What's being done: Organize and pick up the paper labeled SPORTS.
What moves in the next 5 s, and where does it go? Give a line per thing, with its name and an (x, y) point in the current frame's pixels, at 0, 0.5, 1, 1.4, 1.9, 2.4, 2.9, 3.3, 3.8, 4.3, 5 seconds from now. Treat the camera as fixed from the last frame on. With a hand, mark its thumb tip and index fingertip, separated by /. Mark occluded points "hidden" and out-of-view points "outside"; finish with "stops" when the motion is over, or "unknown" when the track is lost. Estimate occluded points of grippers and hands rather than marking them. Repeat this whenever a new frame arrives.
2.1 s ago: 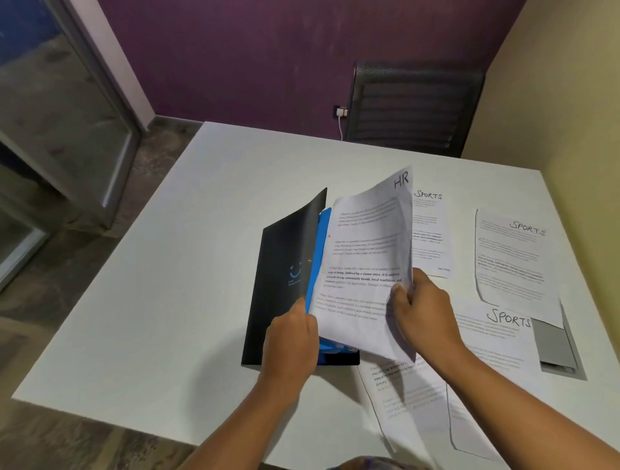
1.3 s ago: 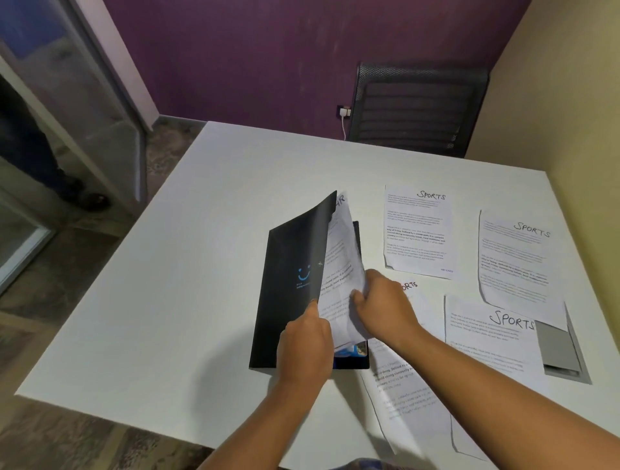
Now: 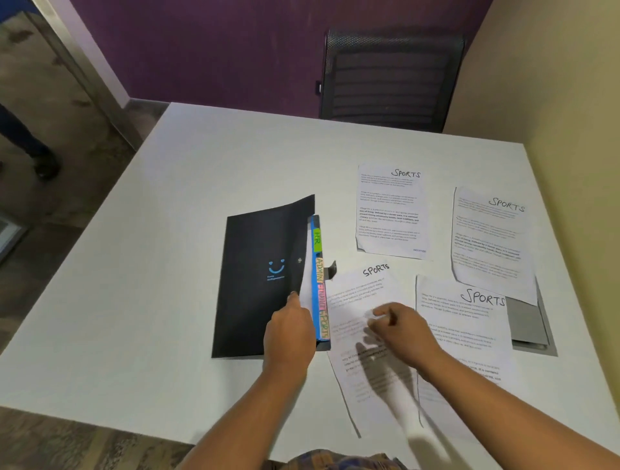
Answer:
black folder with smiley: (271, 281) (251, 280) stops
paper labeled SPORTS: (368, 344) (368, 344) (394, 335) (396, 339) (398, 327) (451, 237) (448, 213) (440, 182) (414, 176) (359, 174) (323, 174)
paper labeled SPORTS: (467, 339) (467, 339) (467, 339) (473, 356) (483, 349) (459, 339) (451, 316) (434, 283) (415, 270) (366, 264) (340, 268)
paper labeled SPORTS: (491, 242) (491, 242) (491, 242) (491, 242) (491, 242) (491, 242) (491, 242) (493, 242) (495, 229) (418, 212) (411, 214)
paper labeled SPORTS: (391, 209) (391, 209) (391, 209) (391, 209) (391, 209) (391, 209) (391, 209) (391, 209) (391, 209) (391, 209) (375, 206)
left hand: (309, 308)/(292, 290) (347, 348)/(332, 334) (372, 357)/(337, 347) (344, 343)/(351, 345) (358, 329)/(364, 323) (393, 306)/(404, 316) (396, 301)/(399, 295) (386, 269)/(389, 263) (372, 262)/(376, 255) (329, 264)/(331, 258) (304, 264)/(306, 257)
right hand: (373, 322)/(375, 318) (494, 380)/(493, 376) (521, 382)/(526, 372) (500, 371)/(509, 372) (513, 355)/(506, 351) (481, 334)/(472, 329) (490, 303)/(482, 309) (521, 266)/(526, 270) (527, 250)/(525, 253) (445, 227)/(445, 231) (434, 241)/(437, 240)

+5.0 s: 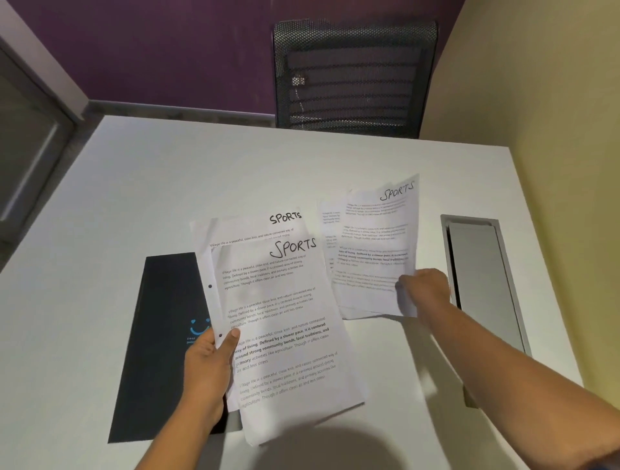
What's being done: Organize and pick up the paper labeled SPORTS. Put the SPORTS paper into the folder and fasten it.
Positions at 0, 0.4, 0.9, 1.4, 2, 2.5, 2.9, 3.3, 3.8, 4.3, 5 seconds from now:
black folder with smiley: (165, 339) (165, 339) (165, 339) (165, 339) (165, 339) (165, 339) (165, 339) (165, 339) (165, 339) (165, 339) (182, 343)
paper labeled SPORTS: (247, 228) (276, 246) (349, 252) (397, 255) (380, 253) (441, 261) (612, 318) hidden hidden hidden hidden
paper labeled SPORTS: (284, 332) (308, 353) hidden hidden hidden hidden hidden hidden hidden hidden hidden
paper labeled SPORTS: (378, 244) (455, 312) (412, 383) (419, 411) (440, 454) (448, 441) (487, 400) (439, 421) (438, 351) (404, 402) (423, 427)
paper labeled SPORTS: (331, 242) (382, 314) (339, 424) (356, 455) (347, 460) outside hidden hidden hidden hidden hidden
left hand: (238, 332)/(242, 320) (259, 356)/(264, 346) (312, 365)/(335, 360) (338, 393)/(345, 379) (345, 387)/(353, 385) (385, 423)/(385, 403) (401, 385)/(416, 374) (383, 378)/(398, 368) (374, 344)/(379, 341) (294, 354)/(297, 354) (223, 408)/(236, 352)
right hand: (401, 283)/(404, 284) (499, 334)/(493, 325) (475, 430)/(461, 414) (477, 409)/(482, 408) (487, 422)/(483, 401) (471, 417)/(472, 399) (481, 396)/(500, 380) (470, 388)/(478, 370) (437, 365)/(451, 345) (456, 409)/(445, 419) (470, 447)/(459, 448)

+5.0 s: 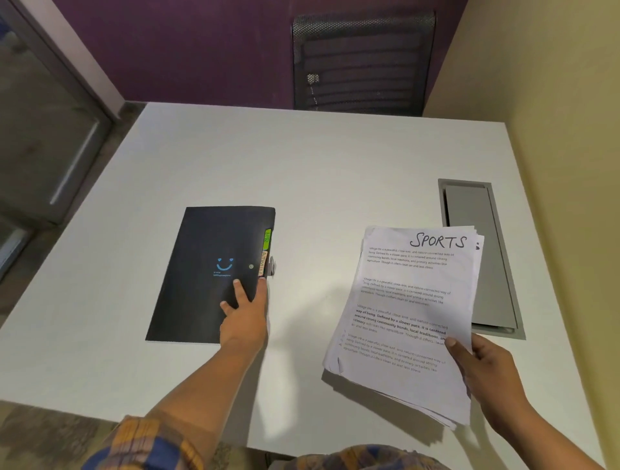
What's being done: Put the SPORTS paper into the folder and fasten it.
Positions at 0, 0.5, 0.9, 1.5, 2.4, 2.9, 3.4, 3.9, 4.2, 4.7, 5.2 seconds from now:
black folder with smiley: (215, 273) (217, 268) (233, 263) (281, 270) (299, 264) (312, 265) (336, 263) (365, 268) (369, 274) (368, 279) (365, 279)
paper labeled SPORTS: (409, 318) (417, 307) (413, 294) (388, 249) (396, 265) (383, 263) (383, 265) (401, 273) hidden hidden hidden
left hand: (248, 320)/(259, 279) (260, 309)/(233, 284) (249, 309)/(248, 271) (304, 317)/(315, 302) (321, 311)/(314, 270) (343, 314)/(333, 273) (352, 315)/(353, 272) (385, 323)/(390, 276) (404, 328)/(411, 292) (368, 319)/(348, 272) (359, 324)/(338, 272)
right hand: (449, 337)/(439, 339) (454, 329)/(445, 332) (453, 316)/(443, 318) (430, 255)/(417, 261) (445, 274)/(438, 299) (411, 256)/(404, 267) (387, 263)/(387, 275) (394, 270)/(402, 272) (398, 280)/(411, 306) (444, 301)/(438, 309) (403, 273)/(421, 279)

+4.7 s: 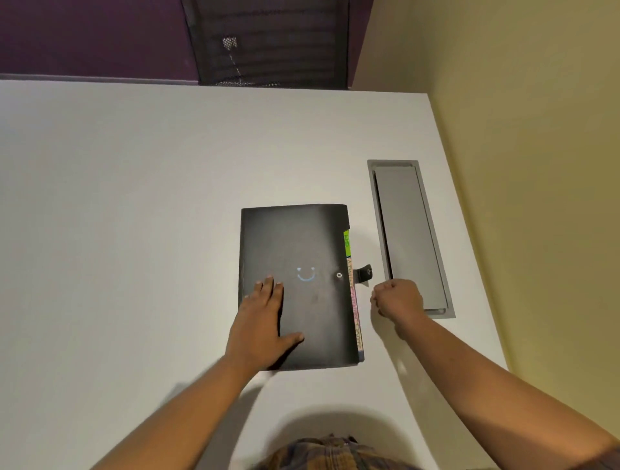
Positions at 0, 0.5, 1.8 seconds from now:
left hand: (304, 331)/(279, 280) (297, 334)/(268, 281) (294, 333)/(270, 289)
right hand: (380, 294)/(375, 303) (338, 271)/(357, 274) (330, 318)/(345, 287)

